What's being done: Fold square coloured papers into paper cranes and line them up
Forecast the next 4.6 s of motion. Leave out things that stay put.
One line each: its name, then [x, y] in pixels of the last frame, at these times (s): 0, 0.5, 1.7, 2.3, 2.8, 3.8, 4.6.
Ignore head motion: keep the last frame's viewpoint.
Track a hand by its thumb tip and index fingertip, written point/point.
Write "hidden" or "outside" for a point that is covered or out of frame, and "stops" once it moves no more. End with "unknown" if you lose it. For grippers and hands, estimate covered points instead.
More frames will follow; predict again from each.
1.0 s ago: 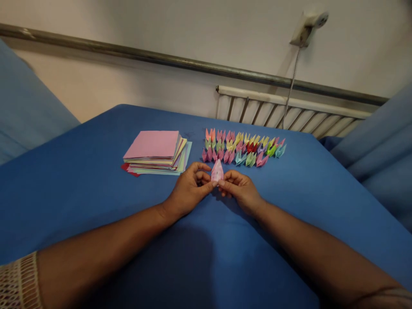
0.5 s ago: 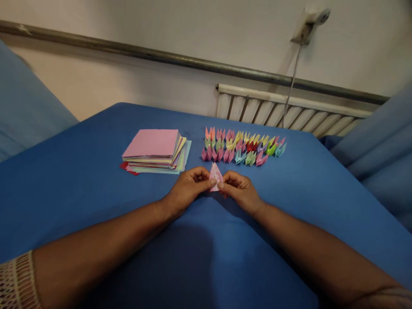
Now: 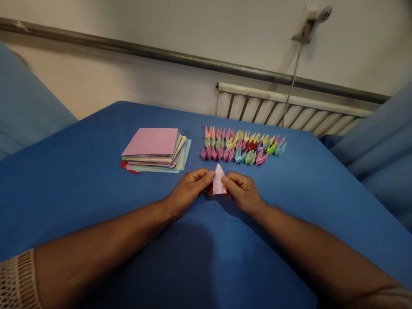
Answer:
pale pink paper crane: [219, 180] [215, 176] [220, 174] [215, 172] [216, 171] [226, 163] [227, 167]
left hand: [218, 177]/[215, 186] [218, 184]/[219, 181] [222, 184]/[215, 180] [220, 182]/[212, 180] [220, 183]/[211, 185] [234, 163]/[225, 166] [232, 170]/[229, 171]
right hand: [222, 177]/[227, 194] [224, 180]/[222, 190] [222, 182]/[221, 182] [219, 184]/[219, 182] [218, 180]/[222, 182] [226, 168]/[229, 171] [234, 168]/[232, 167]

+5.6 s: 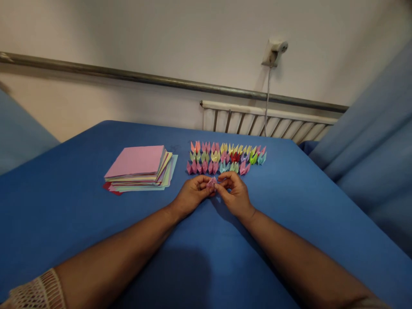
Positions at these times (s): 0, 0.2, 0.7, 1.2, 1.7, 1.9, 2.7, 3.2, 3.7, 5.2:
pale pink paper crane: [212, 185] [212, 184] [213, 184] [213, 185] [213, 185] [213, 184] [214, 191] [216, 192] [216, 197] [213, 191]
left hand: [219, 189]/[214, 184] [218, 188]/[214, 184] [219, 190]/[215, 185] [220, 190]/[215, 187] [219, 187]/[216, 187] [218, 186]/[214, 185] [218, 193]/[216, 198] [222, 195]/[218, 200] [225, 201]/[219, 204] [222, 190]/[220, 191]
right hand: [215, 185]/[219, 180] [217, 186]/[214, 184] [219, 182]/[217, 184] [215, 182]/[218, 185] [218, 183]/[218, 185] [219, 181]/[219, 183] [219, 185]/[216, 186] [215, 189]/[214, 188] [217, 189]/[217, 195] [223, 177]/[221, 186]

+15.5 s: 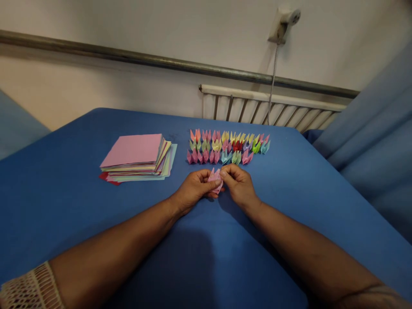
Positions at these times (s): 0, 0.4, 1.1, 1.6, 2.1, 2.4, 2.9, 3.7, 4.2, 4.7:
pale pink paper crane: [216, 181] [216, 180] [217, 177] [218, 177] [213, 169] [215, 173] [218, 173] [214, 182] stops
left hand: [224, 183]/[221, 181] [224, 181]/[220, 180] [223, 181]/[220, 179] [219, 175]/[221, 177] [219, 176]/[215, 171] [220, 179]/[217, 173] [216, 174]/[219, 169] [215, 182]/[213, 182] [212, 183]/[212, 183] [208, 185]/[208, 186]
right hand: [221, 172]/[223, 179] [220, 171]/[222, 177] [221, 171]/[222, 176] [223, 169]/[222, 174] [221, 171]/[223, 169] [219, 175]/[221, 170] [220, 175]/[219, 174] [217, 182]/[218, 184] stops

